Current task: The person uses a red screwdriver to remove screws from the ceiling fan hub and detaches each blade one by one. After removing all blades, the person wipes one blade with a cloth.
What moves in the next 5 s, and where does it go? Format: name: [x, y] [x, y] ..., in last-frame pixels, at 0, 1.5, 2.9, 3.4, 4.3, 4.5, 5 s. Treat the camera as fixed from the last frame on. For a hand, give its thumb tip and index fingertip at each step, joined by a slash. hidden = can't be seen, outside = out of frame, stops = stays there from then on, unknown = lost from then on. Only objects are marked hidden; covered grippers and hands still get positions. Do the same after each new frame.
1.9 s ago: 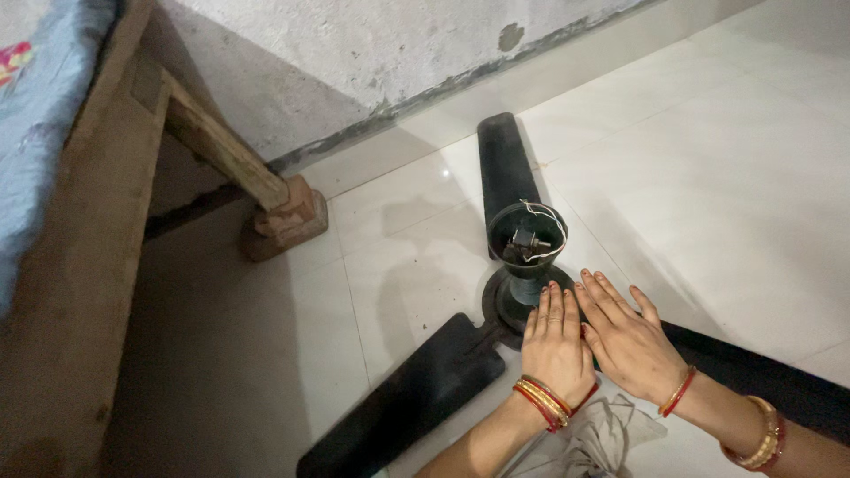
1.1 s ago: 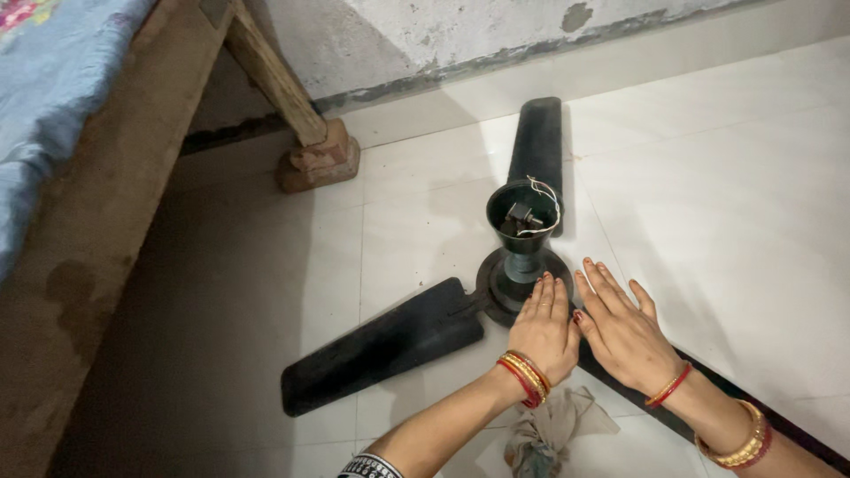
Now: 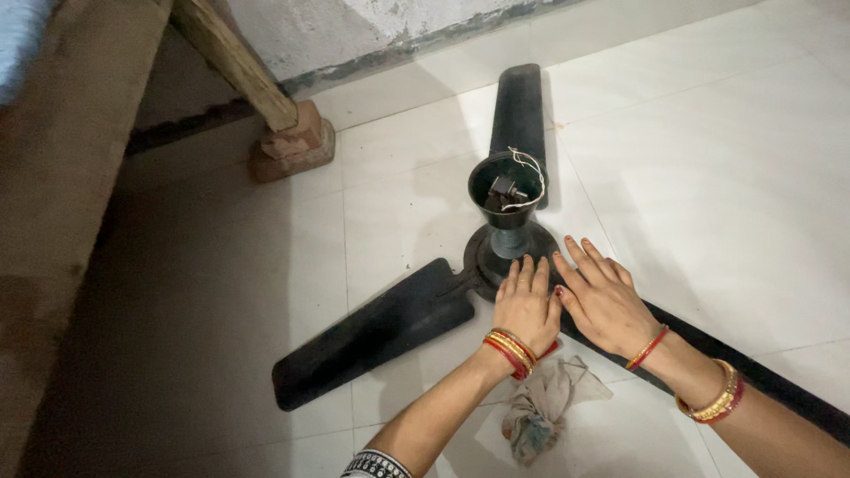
red-handled screwdriver: [551, 349] [578, 247] [568, 250] [566, 255] [555, 258] stops
left hand: [557, 295]/[540, 258] [565, 261]/[569, 240] [558, 264]/[564, 240] [561, 269]/[563, 248] stops
right hand: [563, 293]/[558, 255] [585, 254]/[576, 212] [566, 261]/[563, 219] [568, 259]/[558, 234] [549, 270]/[533, 236] [560, 251]/[544, 228] [562, 262]/[545, 236]

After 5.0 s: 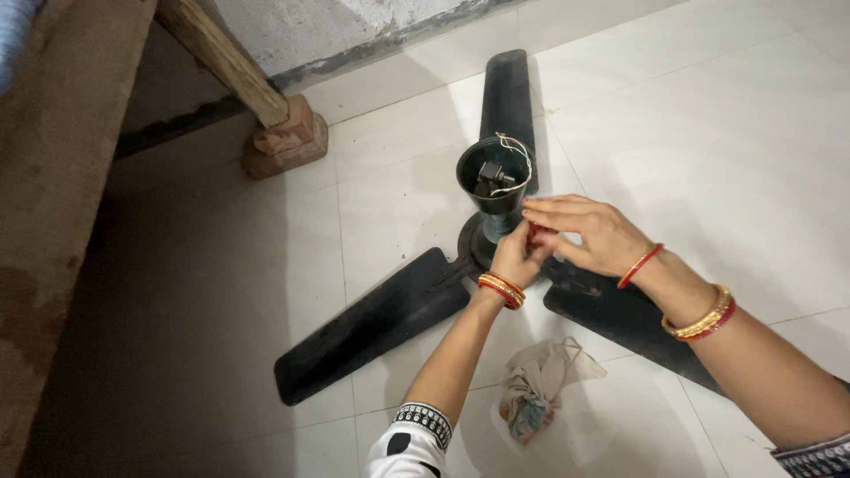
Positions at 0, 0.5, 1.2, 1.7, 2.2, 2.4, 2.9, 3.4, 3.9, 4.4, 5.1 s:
right hand: [547, 240]/[529, 214] [539, 243]/[537, 218] [551, 234]/[537, 212] [549, 237]/[545, 219] [554, 227]/[538, 215] [546, 240]/[534, 213] [547, 238]/[530, 218] [554, 241]/[529, 197] [546, 240]/[538, 190] [545, 237]/[530, 204] [548, 233]/[532, 200]

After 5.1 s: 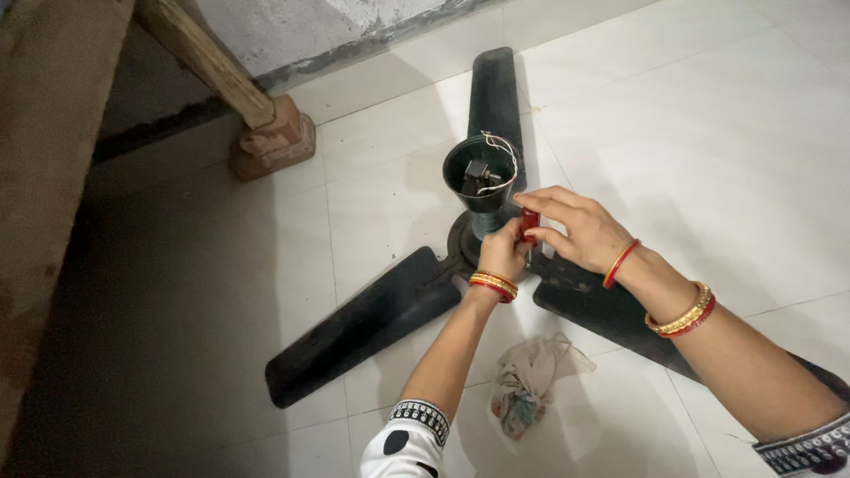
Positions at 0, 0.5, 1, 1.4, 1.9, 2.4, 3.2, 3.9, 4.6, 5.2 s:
red-handled screwdriver: [530, 228] [542, 223] [563, 211] [569, 213] [576, 210] [559, 219] stops
small dark screw: hidden hidden [541, 261] [544, 261] [577, 333] [612, 410] stops
left hand: [528, 241]/[529, 225] [540, 232]/[541, 218] [535, 273]/[534, 246] [541, 265]/[541, 251] [577, 376]/[589, 368] [528, 248]/[529, 234] [547, 239]/[548, 231] stops
right hand: [534, 232]/[518, 198] [546, 215]/[532, 186] [573, 203]/[561, 166] [578, 205]/[566, 166] [583, 201]/[571, 163] [565, 214]/[562, 179] [553, 216]/[558, 188] [557, 212]/[565, 184] [563, 206]/[572, 178] [560, 212]/[567, 188]

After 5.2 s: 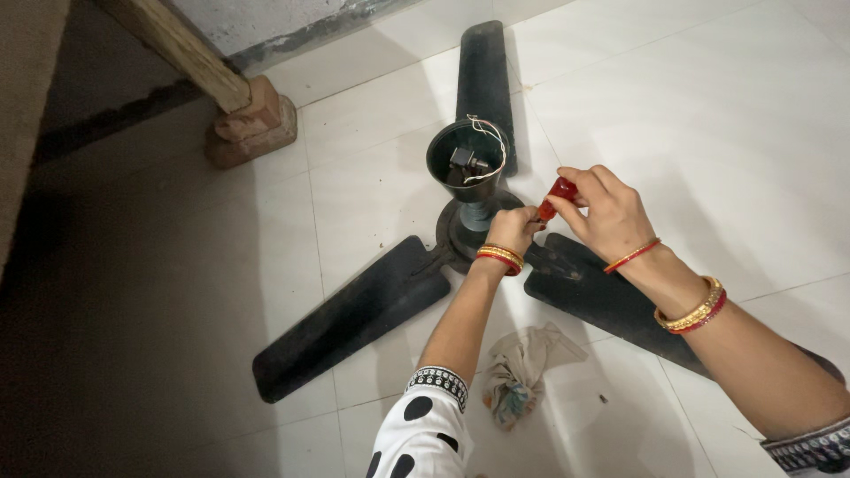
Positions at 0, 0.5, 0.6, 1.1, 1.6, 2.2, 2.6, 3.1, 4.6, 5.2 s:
red-handled screwdriver: [551, 206] [549, 207] [545, 209] [546, 211] [533, 207] [531, 203] [533, 213] [531, 212] [534, 204] [521, 207]
left hand: [541, 223]/[543, 217] [536, 224]/[539, 217] [531, 226]/[536, 217] [533, 227]/[541, 207] [551, 214]/[541, 192] [544, 216]/[539, 187] [548, 220]/[542, 199] [548, 219]/[546, 195] [546, 226]/[543, 206] [536, 220]/[540, 197]
right hand: [553, 199]/[561, 174] [546, 202]/[558, 175] [541, 206]/[551, 179] [546, 209]/[541, 185] [541, 197]/[535, 185] [533, 209]/[537, 194] [544, 222]/[519, 210] [530, 218]/[551, 202] [535, 211]/[526, 182] [525, 228]/[521, 178]

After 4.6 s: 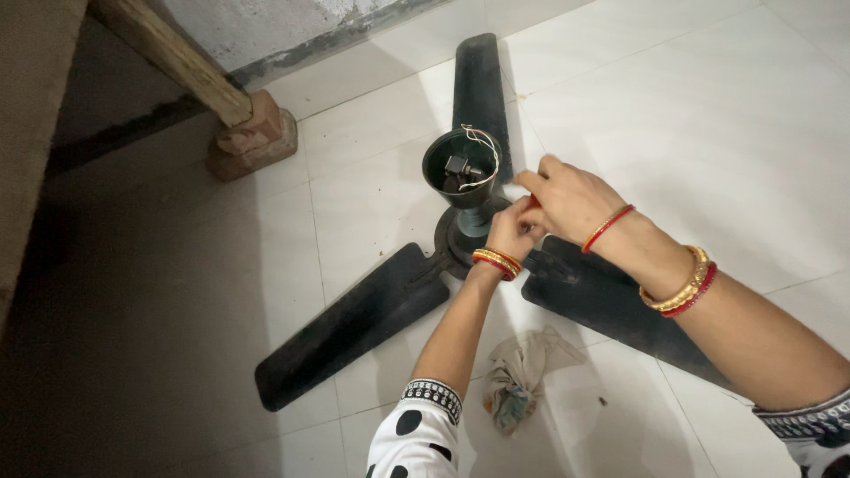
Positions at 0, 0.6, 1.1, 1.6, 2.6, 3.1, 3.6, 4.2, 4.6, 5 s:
red-handled screwdriver: [531, 206] [519, 210] [526, 209] [540, 196] [552, 194] [551, 203] [489, 231] [463, 233] stops
left hand: [543, 228]/[540, 208] [534, 223]/[538, 199] [534, 232]/[532, 204] [510, 241]/[523, 228] [537, 240]/[525, 240] [586, 369]/[586, 358] [455, 277]/[458, 274] [455, 266]/[456, 253] stops
right hand: [531, 213]/[523, 184] [522, 229]/[517, 180] [524, 209]/[511, 174] [539, 196]/[533, 155] [552, 195]/[548, 154] [545, 202]/[545, 157] [491, 233]/[486, 196] [449, 235]/[443, 204] [449, 236]/[437, 208] [443, 233]/[430, 206]

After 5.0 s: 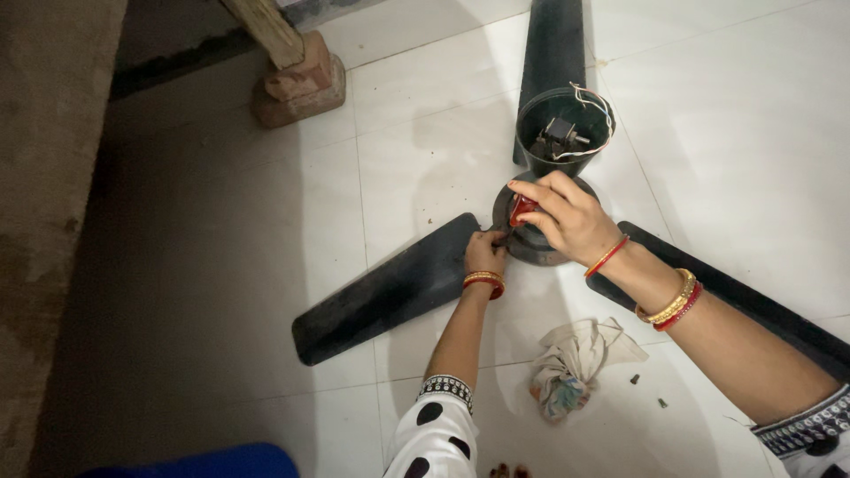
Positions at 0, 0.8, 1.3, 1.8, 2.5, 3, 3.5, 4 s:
red-handled screwdriver: [519, 215] [504, 211] [503, 223] [507, 216] [494, 218] [502, 208] [495, 201] [496, 212]
left hand: [502, 249]/[501, 236] [507, 245]/[503, 237] [507, 251]/[506, 239] [507, 250]/[504, 236] [504, 252]/[504, 238] [515, 243]/[505, 222] [498, 215]/[492, 192] [509, 222]/[502, 202]
right hand: [522, 216]/[514, 184] [500, 223]/[490, 186] [508, 226]/[489, 211] [501, 226]/[495, 204] [506, 220]/[488, 198] [509, 222]/[497, 193] [498, 227]/[482, 200] [493, 229]/[502, 200]

